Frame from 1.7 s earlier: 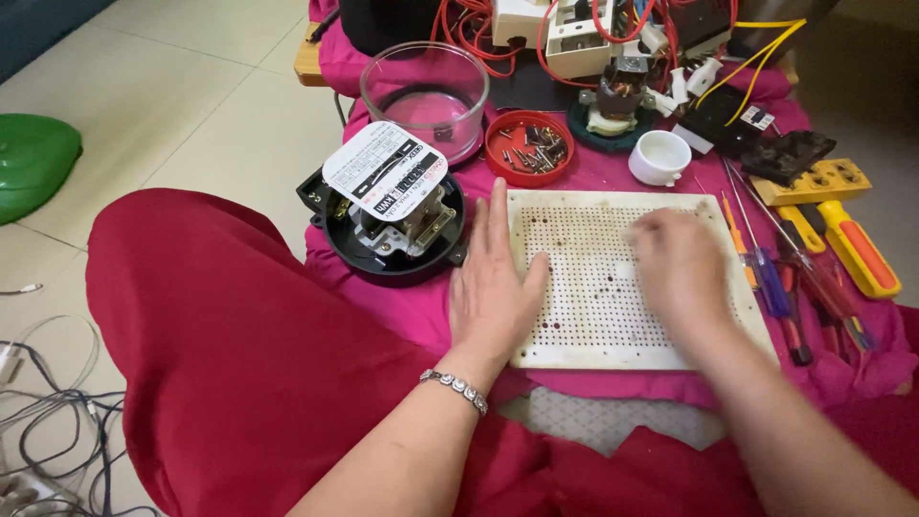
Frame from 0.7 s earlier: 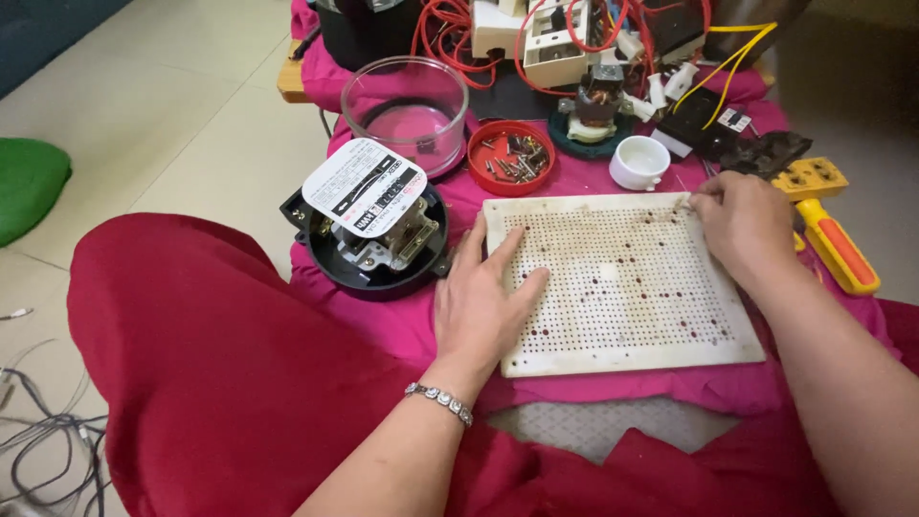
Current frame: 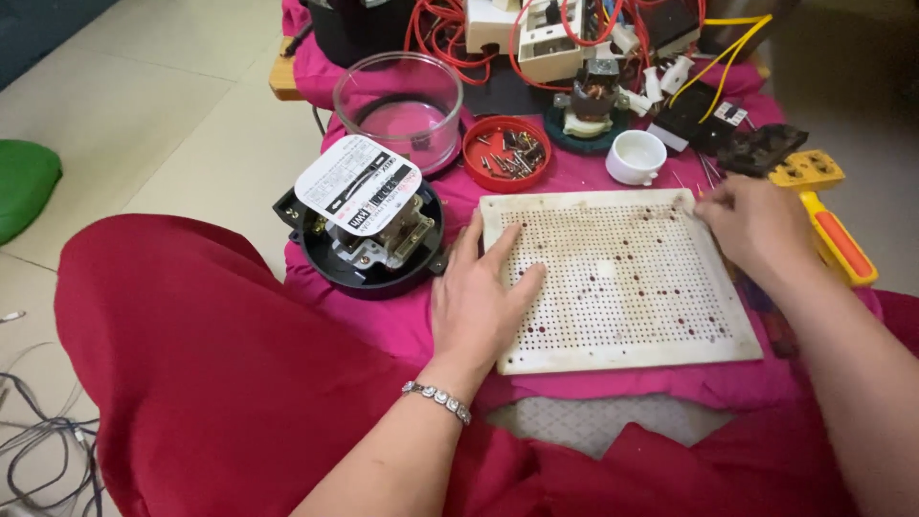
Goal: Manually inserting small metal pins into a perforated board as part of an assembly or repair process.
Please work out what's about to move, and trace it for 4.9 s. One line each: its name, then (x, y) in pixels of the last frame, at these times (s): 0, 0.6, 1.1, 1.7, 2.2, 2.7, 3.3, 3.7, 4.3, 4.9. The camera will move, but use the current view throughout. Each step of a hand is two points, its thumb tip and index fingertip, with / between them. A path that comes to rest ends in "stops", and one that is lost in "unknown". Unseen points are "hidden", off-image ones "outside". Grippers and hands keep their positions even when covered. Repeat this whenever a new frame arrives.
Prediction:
small grey cleaning wad: (688, 205) (685, 206) (669, 196) (676, 202) (673, 211) (662, 210) (650, 208) (642, 208) (571, 230) (492, 254)
left hand: (540, 274)/(516, 226) (539, 274)/(516, 228) (541, 271)/(518, 228) (545, 273)/(519, 227) (543, 273)/(516, 227) (545, 272)/(520, 232) (545, 271)/(521, 232) (538, 273)/(511, 226) (542, 270)/(509, 219) (473, 260)/(448, 195)
right hand: (702, 212)/(709, 211) (695, 211)/(703, 211) (681, 195)/(687, 194) (687, 208)/(684, 199) (681, 220)/(677, 206) (617, 234)/(619, 227) (550, 225)/(549, 221) (654, 206)/(656, 207) (622, 208)/(620, 203) (505, 250)/(499, 247)

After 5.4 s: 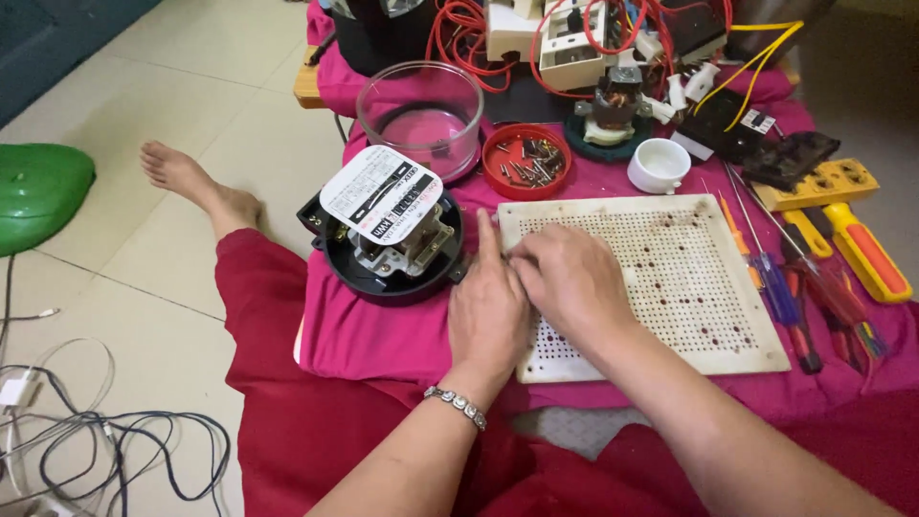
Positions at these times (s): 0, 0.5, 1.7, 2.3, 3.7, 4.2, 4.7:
small grey cleaning wad: hidden hidden (605, 208) (568, 204) hidden (533, 274) (537, 283)
left hand: (503, 274)/(481, 211) (510, 279)/(487, 216) (519, 273)/(520, 229) (517, 273)/(516, 231) (513, 269)/(509, 211) (512, 269)/(508, 211) (518, 261)/(511, 210)
right hand: (519, 261)/(521, 258) (528, 256)/(525, 255) (611, 219)/(615, 214) (568, 213)/(573, 209) (564, 246)/(561, 241) (548, 273)/(544, 264) (550, 288)/(547, 280)

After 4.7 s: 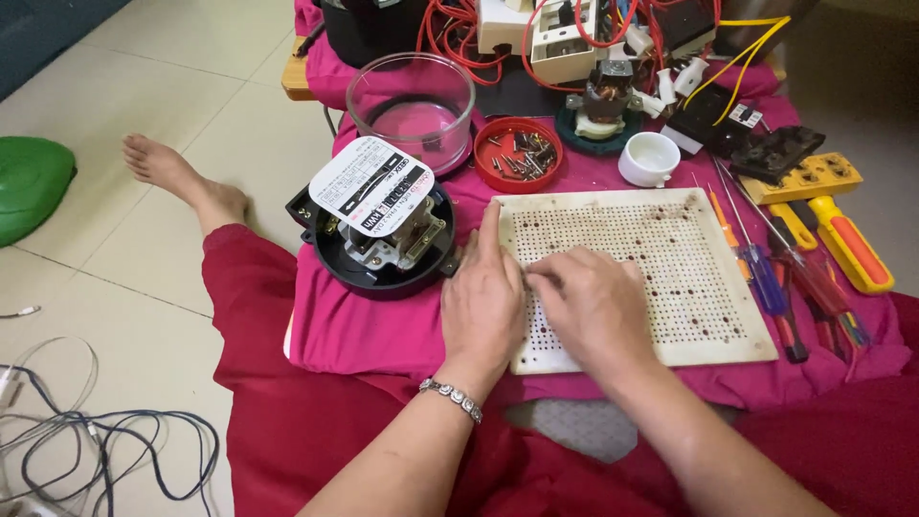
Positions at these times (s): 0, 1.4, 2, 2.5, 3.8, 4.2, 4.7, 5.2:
small grey cleaning wad: (524, 274) (497, 292) (500, 297) (497, 268) (500, 276) (497, 283) (509, 292) (512, 351)
left hand: (505, 252)/(497, 201) (477, 301)/(487, 262) (483, 300)/(490, 264) (480, 298)/(489, 265) (483, 298)/(492, 265) (478, 302)/(490, 268) (484, 300)/(498, 246) (499, 299)/(498, 246)
right hand: (536, 279)/(534, 271) (509, 290)/(506, 289) (514, 304)/(513, 297) (507, 270)/(510, 266) (516, 277)/(515, 276) (512, 288)/(512, 284) (519, 292)/(519, 289) (525, 360)/(527, 352)

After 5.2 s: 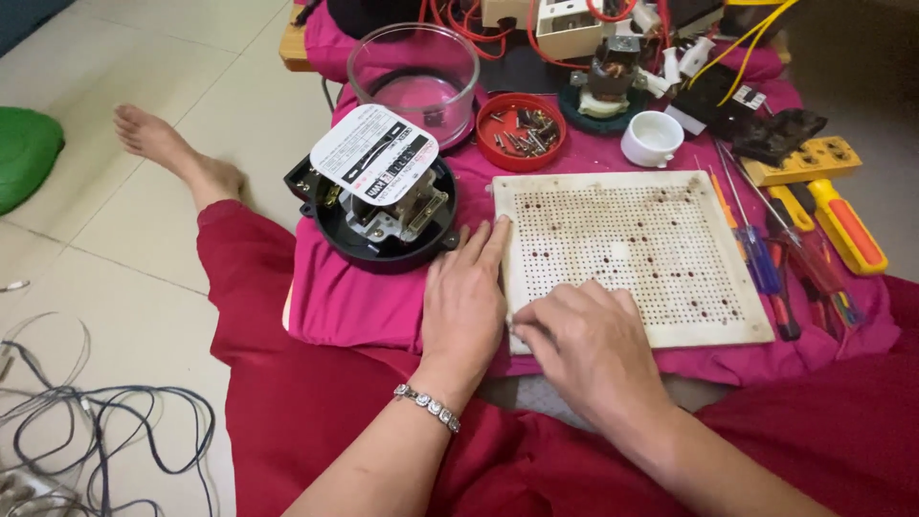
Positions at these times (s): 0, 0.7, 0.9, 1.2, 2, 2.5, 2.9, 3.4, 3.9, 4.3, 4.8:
small grey cleaning wad: (511, 323) (607, 323) (634, 323) (606, 315) (538, 298) (530, 265) (573, 249) (724, 230) (708, 224) (707, 182) (721, 209)
left hand: (499, 271)/(499, 218) (498, 269)/(500, 216) (495, 266)/(495, 214) (493, 269)/(495, 217) (490, 266)/(510, 212) (492, 266)/(512, 213) (492, 265)/(512, 210) (502, 266)/(505, 214) (547, 263)/(534, 215) (571, 268)/(556, 218) (569, 268)/(552, 220)
right hand: (524, 332)/(526, 324) (572, 349)/(568, 340) (647, 337)/(647, 328) (576, 340)/(577, 332) (541, 309)/(544, 300) (540, 279)/(541, 266) (587, 259)/(587, 253) (738, 233)/(743, 237) (718, 225)/(725, 231) (720, 186)/(724, 188) (730, 212)/(735, 213)

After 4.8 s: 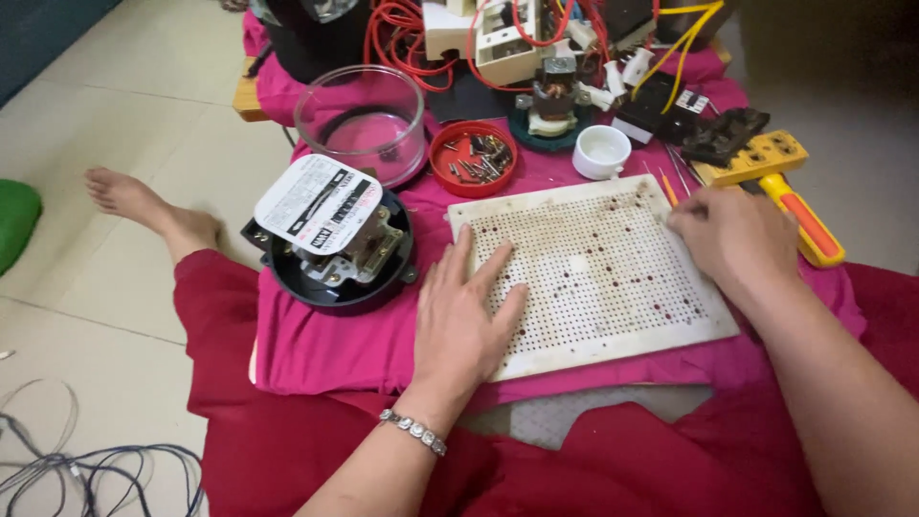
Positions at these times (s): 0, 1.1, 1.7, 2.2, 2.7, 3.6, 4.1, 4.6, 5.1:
small grey cleaning wad: (668, 218) (656, 194) (636, 191) (640, 197) (640, 196) (616, 204) (615, 208) (615, 212) (632, 202)
right hand: (675, 221)/(682, 221) (661, 197)/(676, 201) (638, 196)/(651, 200) (643, 197)/(656, 205) (644, 193)/(657, 199) (625, 199)/(632, 205) (599, 210)/(606, 210) (629, 208)/(636, 207) (637, 213)/(639, 200)

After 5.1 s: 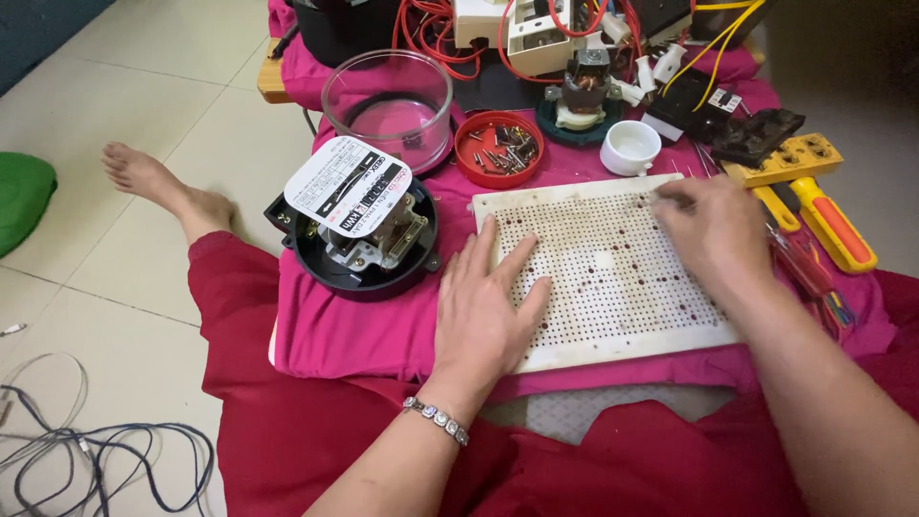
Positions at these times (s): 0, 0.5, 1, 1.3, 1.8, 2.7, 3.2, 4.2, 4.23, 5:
small grey cleaning wad: (658, 200) (631, 198) (640, 210) (649, 210) (640, 205) (658, 205) (672, 188) (665, 193) (658, 194) hidden
right hand: (663, 211)/(664, 198) (640, 208)/(635, 198) (643, 233)/(637, 198) (643, 232)/(656, 217) (645, 219)/(640, 199) (663, 210)/(660, 193) (676, 196)/(686, 189) (674, 194)/(680, 189) (659, 195)/(666, 191) (564, 215)/(565, 204)

